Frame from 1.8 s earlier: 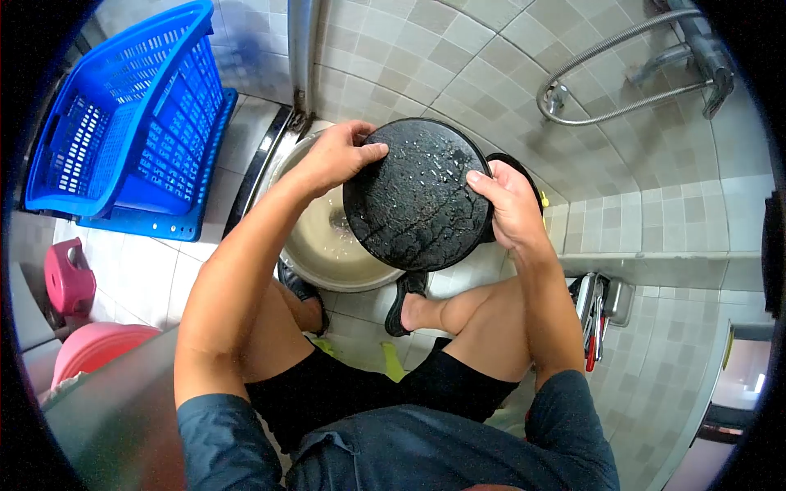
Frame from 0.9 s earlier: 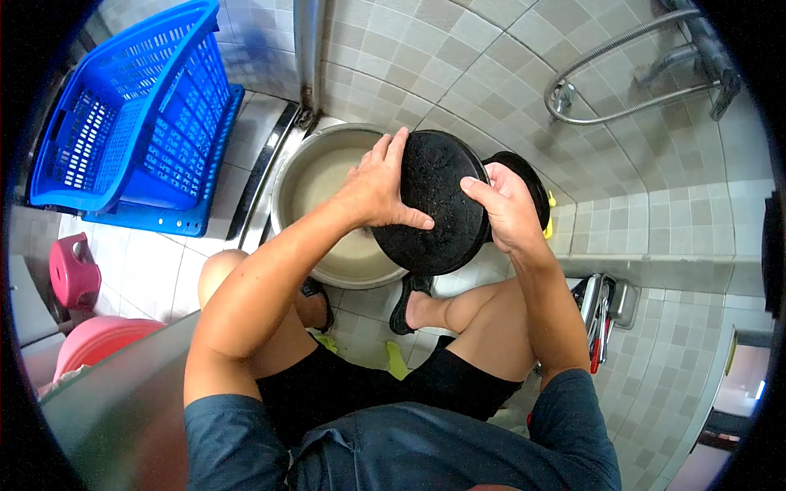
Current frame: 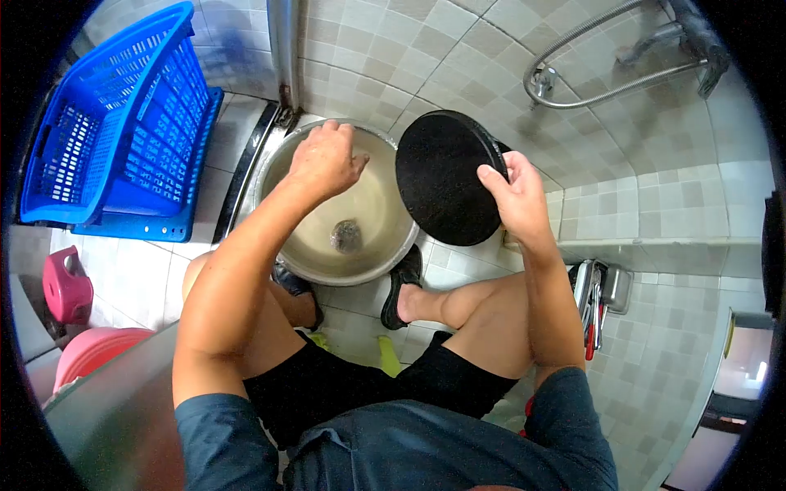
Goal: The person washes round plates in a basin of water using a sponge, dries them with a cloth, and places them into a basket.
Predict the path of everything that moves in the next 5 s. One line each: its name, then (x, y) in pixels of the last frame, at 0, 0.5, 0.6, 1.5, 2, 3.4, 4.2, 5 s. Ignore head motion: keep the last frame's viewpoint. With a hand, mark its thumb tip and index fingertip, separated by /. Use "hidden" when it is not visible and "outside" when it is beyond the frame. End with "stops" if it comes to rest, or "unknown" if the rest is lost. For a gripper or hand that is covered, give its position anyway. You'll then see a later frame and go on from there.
round black plate: (450, 178) (519, 157) (519, 157) (504, 180) stops
blue plastic basket: (117, 129) (117, 129) (117, 129) (117, 129) (117, 129) (117, 129) (117, 129) (128, 116)
metal basin: (338, 206) (338, 206) (338, 206) (338, 206) (338, 206) (345, 196) (346, 189) (346, 189)
blue platform trolley with black handle: (147, 230) (147, 230) (147, 230) (147, 230) (147, 230) (147, 230) (147, 230) (179, 231)
left hand: (362, 156)/(346, 135) (357, 163)/(341, 145) (356, 164)/(340, 146) (354, 166)/(342, 149) (331, 145)/(316, 129) (254, 109)/(237, 96) (205, 86)/(184, 64) (160, 95)/(145, 99)
right hand: (480, 169)/(484, 167) (539, 176)/(549, 172) (539, 179)/(550, 172) (508, 210)/(508, 211) (483, 195)/(491, 192) (380, 256)/(373, 265) (451, 183)/(454, 179) (458, 173)/(464, 175)

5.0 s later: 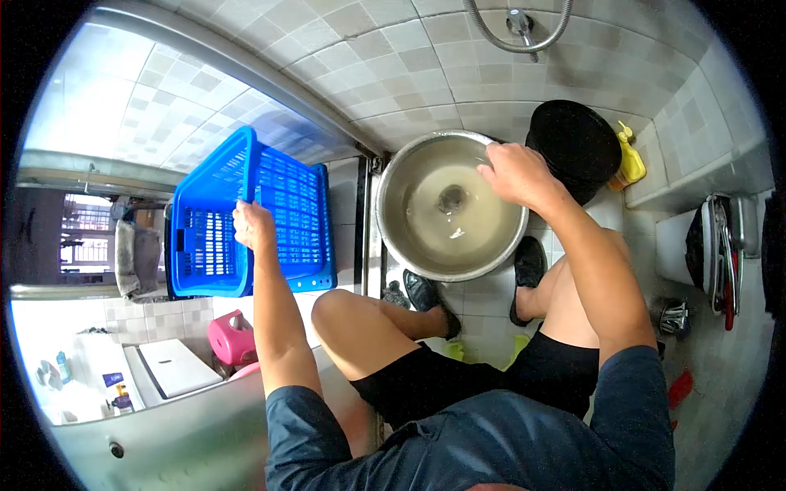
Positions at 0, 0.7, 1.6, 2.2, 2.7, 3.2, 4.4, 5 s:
blue plastic basket: (239, 221) (245, 221) (247, 222) (253, 221) (256, 216) (264, 214) stops
blue platform trolley with black handle: (301, 281) (321, 283) (303, 289) (319, 287) (319, 284) (172, 221) stops
left hand: (254, 202)/(246, 208) (272, 206)/(262, 210) (283, 207)/(274, 211) (286, 216)/(281, 214) (292, 211)/(284, 211) (311, 211)/(277, 202) (177, 231)/(179, 233) (145, 257)/(138, 259)
right hand: (482, 169)/(496, 165) (476, 178)/(492, 171) (427, 191)/(445, 182) (418, 198)/(434, 188) (425, 197)/(440, 187) (434, 193)/(448, 183) (427, 242)/(439, 225) (458, 217)/(476, 213)

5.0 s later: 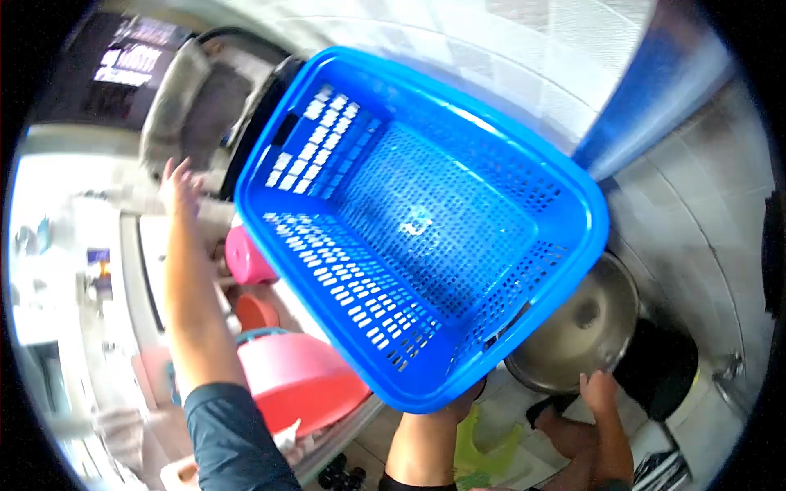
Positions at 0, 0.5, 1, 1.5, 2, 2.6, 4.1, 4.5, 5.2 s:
grey cloth: (190, 113) (190, 113) (276, 165) (660, 422) (610, 388) (630, 417) (628, 426) (628, 426) (636, 470)
left hand: (184, 165)/(172, 159) (158, 155)/(162, 149) unknown
right hand: (583, 376)/(594, 380) (550, 398)/(558, 403) (554, 386)/(556, 386) (606, 385)/(614, 379) (629, 406)/(630, 397) (642, 440)/(642, 432) outside (642, 489)/(662, 476) (662, 457)/(672, 450)

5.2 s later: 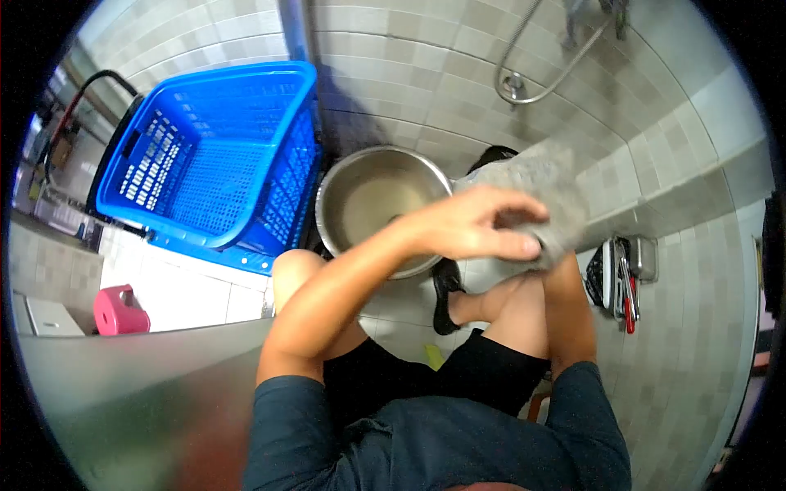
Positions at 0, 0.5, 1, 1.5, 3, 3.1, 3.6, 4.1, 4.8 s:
round black plate: (496, 155) (496, 155) (496, 155) (514, 176) (379, 184) (379, 170) (408, 138) (413, 120) (412, 143)
grey cloth: (531, 203) (563, 166) (605, 199) (612, 207) (415, 146) (418, 140) (464, 138) (464, 137) (466, 128)
left hand: (533, 250)/(539, 219) (470, 165)/(470, 166) (511, 202)/(514, 197) (513, 200)/(514, 199) (397, 160)/(404, 131) (379, 152)/(369, 138) (368, 116)/(373, 106) (402, 111)/(397, 103) (400, 126)/(398, 114)
right hand: (548, 184)/(552, 176) (579, 181)/(589, 173) (603, 182)/(614, 174) (607, 185)/(618, 179) (433, 141)/(433, 124) (451, 117)/(443, 120) (483, 123)/(475, 117) (492, 133)/(480, 137) (464, 155)/(490, 128)

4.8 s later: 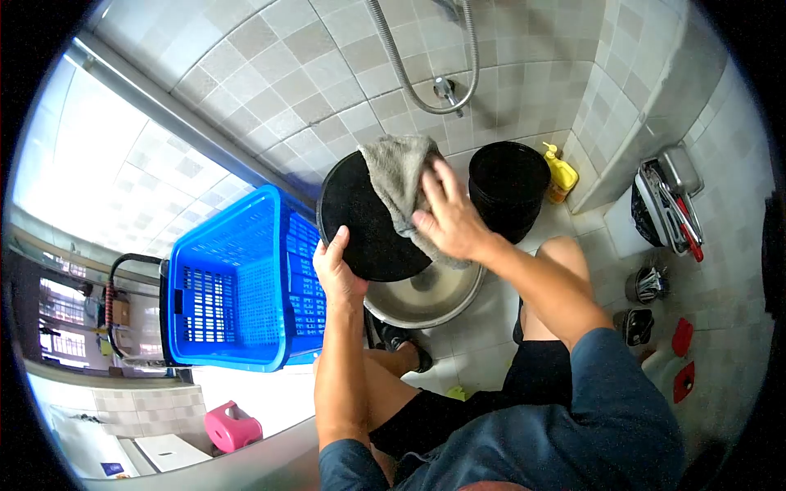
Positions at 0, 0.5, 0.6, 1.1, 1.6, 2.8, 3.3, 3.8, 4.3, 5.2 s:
round black plate: (378, 217) (401, 242) (403, 240) (366, 196) (387, 189) (413, 274) (390, 242) (418, 258) (399, 236) (189, 280)
grey cloth: (405, 187) (410, 192) (418, 193) (430, 249) (448, 213) (421, 235) (448, 250) (437, 218) (457, 295) (443, 278)
left hand: (344, 228)/(342, 212) (370, 224)/(373, 218) (374, 223)/(378, 217) (322, 224)/(330, 207) (334, 233)/(342, 227) (387, 288)/(392, 239) (364, 287)/(359, 235) (383, 290)/(387, 244) (361, 269)/(361, 232) (194, 294)/(191, 291)
right hand: (416, 214)/(428, 169) (388, 246)/(378, 208) (390, 233)/(380, 192) (425, 193)/(418, 206) (431, 227)/(431, 216) (418, 261)/(400, 246) (454, 262)/(451, 257) (444, 234)/(443, 233) (464, 292)/(435, 282) (466, 258)/(446, 248)

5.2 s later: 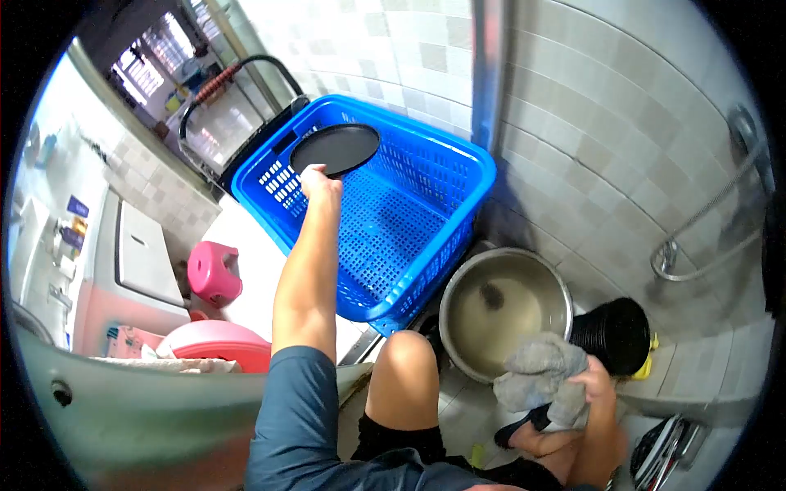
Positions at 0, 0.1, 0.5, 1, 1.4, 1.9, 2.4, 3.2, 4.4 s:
round black plate: (335, 150) (333, 161) (346, 187) (350, 196) stops
grey cloth: (540, 376) (538, 373) (535, 370) (525, 356) (529, 362) (535, 381) (539, 389) (537, 388) (585, 381)
left hand: (320, 161)/(317, 154) (326, 167)/(319, 167) (333, 191)/(331, 195) (345, 197)/(348, 201) (351, 187)/(351, 190) unknown
right hand: (570, 382)/(563, 358) (564, 377)/(557, 356) (559, 374)/(553, 358) (549, 358)/(543, 343) (554, 366)/(548, 350) (559, 385)/(550, 362) (559, 390)/(549, 367) (557, 389)/(548, 363) (608, 387)/(611, 361)

